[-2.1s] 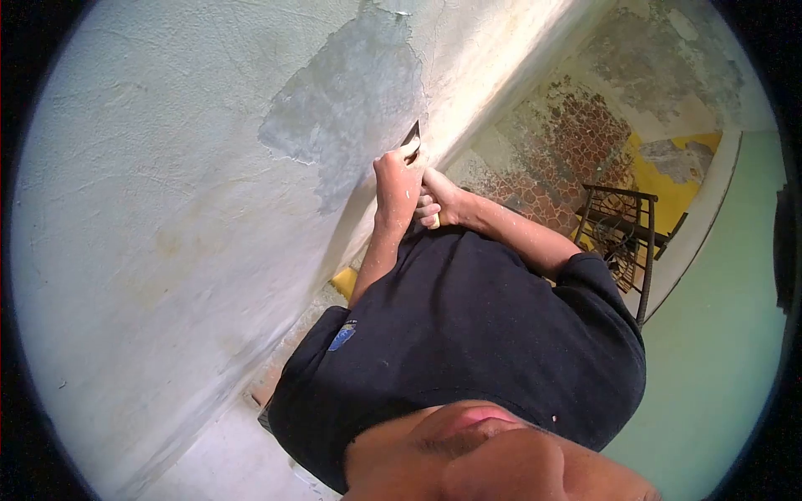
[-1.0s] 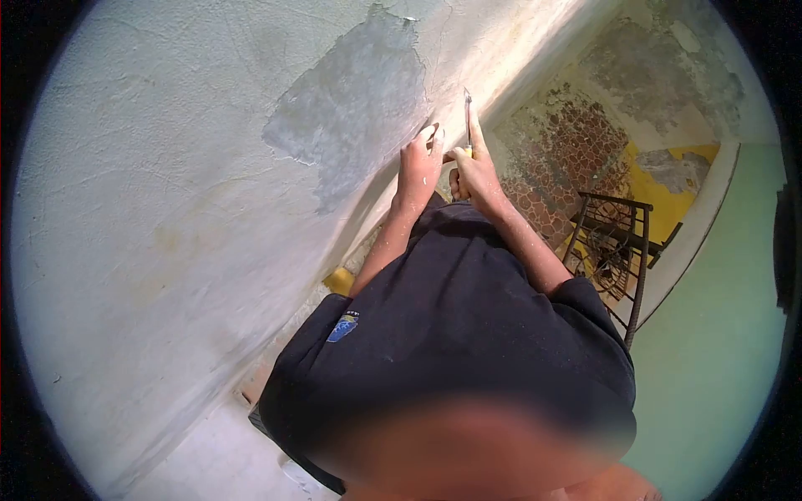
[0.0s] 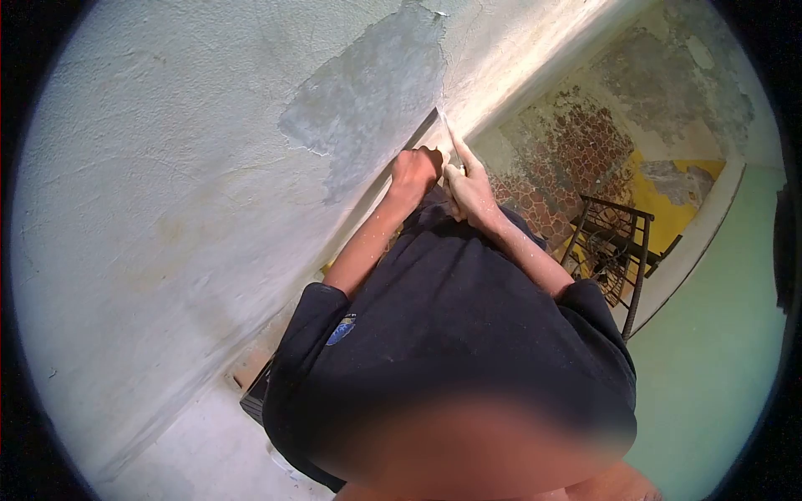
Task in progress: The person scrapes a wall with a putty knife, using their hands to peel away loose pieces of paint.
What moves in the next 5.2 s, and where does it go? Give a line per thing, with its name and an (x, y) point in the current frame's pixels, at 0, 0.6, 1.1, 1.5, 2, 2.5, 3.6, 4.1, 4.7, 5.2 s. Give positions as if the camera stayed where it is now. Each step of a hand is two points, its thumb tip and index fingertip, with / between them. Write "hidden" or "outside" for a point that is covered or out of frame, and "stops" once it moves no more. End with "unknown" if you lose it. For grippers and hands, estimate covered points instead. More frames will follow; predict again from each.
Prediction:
putty knife with yellow handle: (450, 142) (447, 138) (494, 137) (459, 139) (460, 132) (462, 130) (480, 132) (513, 97) (461, 143) (528, 100)
left hand: (433, 166)/(430, 165) (430, 167)/(427, 167) (425, 167)/(422, 168) (415, 169)/(413, 172) (422, 160)/(414, 162) (428, 156)/(418, 159) (436, 150)/(425, 155) (439, 150)/(424, 155) (435, 150)/(429, 153) (438, 146)/(432, 147)
right hand: (448, 170)/(454, 130) (435, 165)/(436, 130) (466, 155)/(483, 120) (446, 150)/(443, 139) (442, 155)/(441, 143) (452, 145)/(453, 138) (469, 147)/(467, 131) (491, 106)/(501, 95) (463, 166)/(462, 116) (508, 119)/(528, 83)

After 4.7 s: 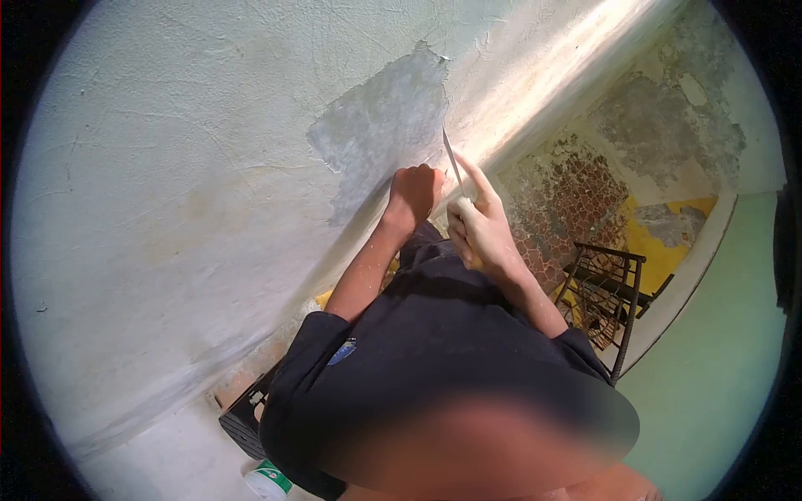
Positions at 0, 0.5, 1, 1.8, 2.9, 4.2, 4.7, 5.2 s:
putty knife with yellow handle: (456, 173) (517, 136) (508, 134) (484, 148) (526, 36) (490, 107) (498, 108) (482, 108)
left hand: (433, 184)/(428, 186) (436, 180)/(431, 181) (442, 180)/(434, 184) (455, 165)/(452, 162) (519, 22)/(506, 35) (457, 126)/(429, 134) (475, 168)/(419, 144) (468, 184)/(418, 151)
right hand: (457, 193)/(459, 150) (499, 153)/(518, 121) (492, 141)/(502, 124) (476, 168)/(488, 119) (489, 55)/(527, 4) (478, 120)/(489, 74) (483, 120)/(495, 75) (467, 115)/(479, 75)

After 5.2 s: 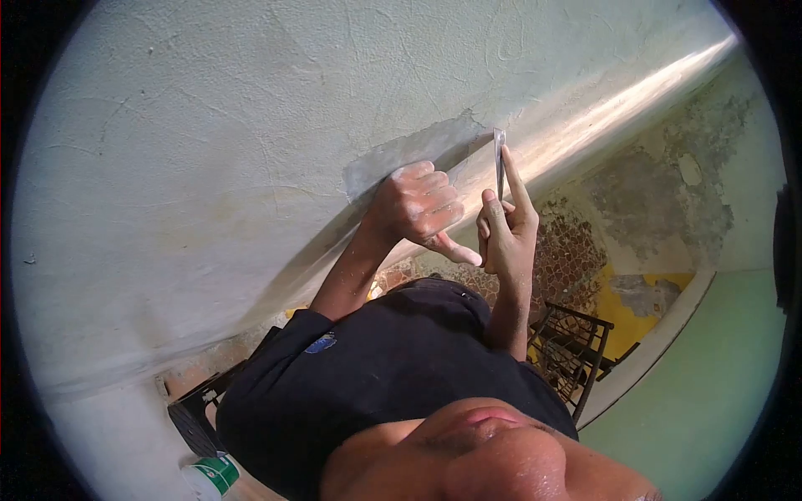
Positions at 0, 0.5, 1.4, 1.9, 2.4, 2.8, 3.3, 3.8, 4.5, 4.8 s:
putty knife with yellow handle: (500, 185) (501, 182) (496, 187) (521, 212) (501, 214) (496, 216) (496, 241) (475, 276) (439, 278) (434, 235)
left hand: (475, 251)/(438, 213) (447, 200)/(426, 212) (464, 200)/(436, 204) (462, 214)/(485, 185) (436, 213)/(435, 169) (425, 201)/(440, 169) (433, 235)/(446, 183) (450, 273)/(446, 241) (419, 243)/(426, 244) (409, 188)/(418, 197)
right hand: (487, 190)/(504, 154) (485, 190)/(506, 154) (483, 211)/(505, 160) (507, 234)/(532, 185) (491, 236)/(507, 186) (487, 237)/(502, 186) (485, 261)/(508, 213) (469, 297)/(497, 242) (443, 286)/(435, 310) (441, 245)/(437, 278)

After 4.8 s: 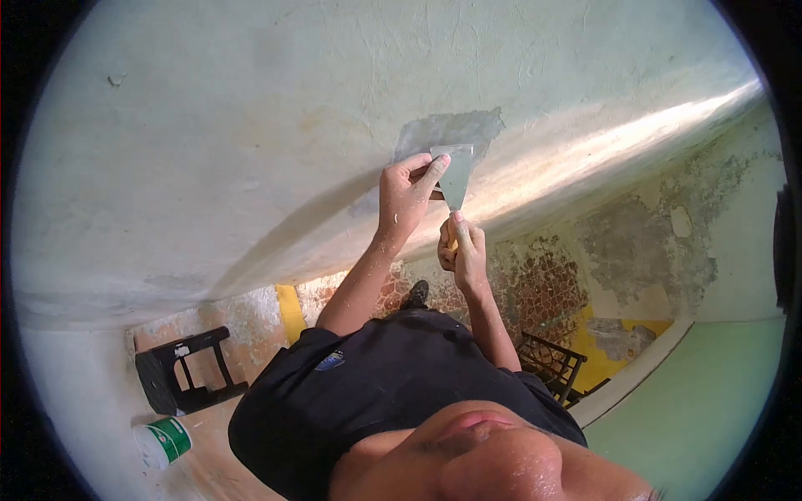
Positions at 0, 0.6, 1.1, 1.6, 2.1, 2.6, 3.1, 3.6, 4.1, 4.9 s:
putty knife with yellow handle: (455, 202) (484, 147) (484, 165) (511, 137) (484, 173) (489, 167) (486, 169) (519, 138) (462, 174) (496, 136)
left hand: (445, 158)/(448, 169) (481, 105)/(477, 121) (480, 132)/(474, 147) (511, 101)/(511, 110) (476, 134)/(475, 158) (481, 129)/(473, 158) (483, 126)/(474, 156) (522, 97)/(506, 118) (454, 135)/(443, 165) (496, 93)/(487, 123)
right hand: (458, 211)/(449, 241) (492, 156)/(478, 192) (493, 173)/(481, 207) (514, 143)/(495, 174) (496, 181)/(483, 217) (500, 176)/(487, 211) (492, 175)/(478, 207) (519, 151)/(492, 162) (469, 182)/(457, 218) (494, 151)/(463, 160)

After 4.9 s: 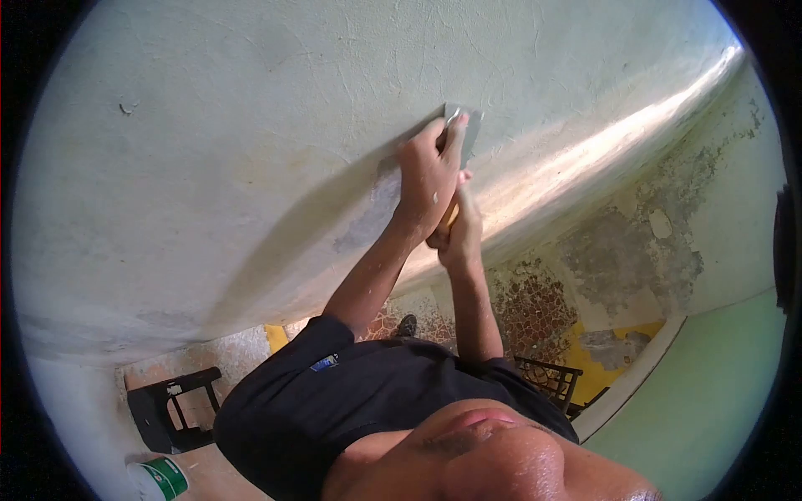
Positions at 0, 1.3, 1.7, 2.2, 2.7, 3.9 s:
putty knife with yellow handle: (464, 163) (451, 190) (443, 189) (469, 158) (426, 200) (425, 207)
left hand: (460, 124)/(455, 152) (440, 156)/(444, 177) (431, 160)/(439, 182) (465, 129)/(464, 157) (416, 172)/(423, 195) (410, 170)/(426, 192)
right hand: (463, 177)/(436, 187) (457, 197)/(448, 229) (450, 197)/(445, 231) (470, 175)/(444, 183) (434, 205)/(434, 242) (432, 213)/(411, 226)

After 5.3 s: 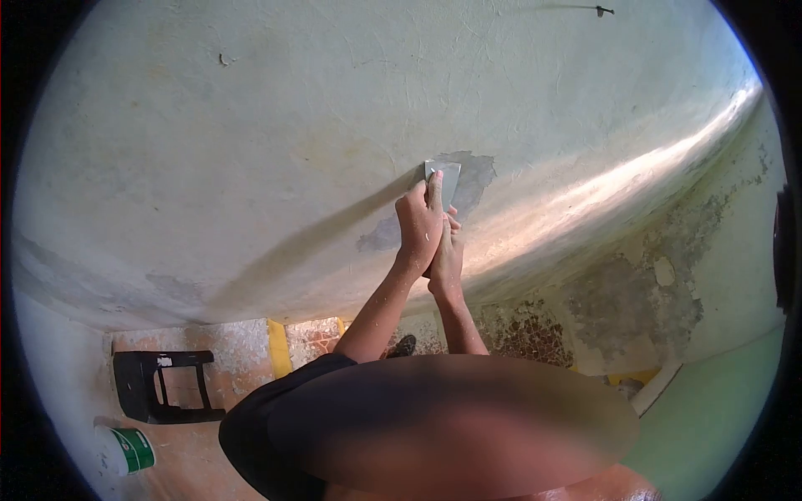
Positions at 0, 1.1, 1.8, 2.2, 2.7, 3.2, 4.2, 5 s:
putty knife with yellow handle: (446, 204) (441, 206) (455, 191) (443, 207) (446, 195) (510, 127) (465, 178) (452, 194)
left hand: (440, 175)/(445, 197) (433, 179)/(438, 200) (451, 161)/(451, 187) (435, 181)/(443, 201) (440, 172)/(445, 188) (502, 105)/(500, 127) (460, 149)/(463, 171) (445, 169)/(451, 190)
right hand: (447, 215)/(429, 215) (441, 219)/(421, 221) (451, 206)/(430, 203) (443, 222)/(423, 223) (443, 211)/(424, 208) (483, 152)/(470, 142) (458, 190)/(441, 189) (452, 206)/(430, 214)

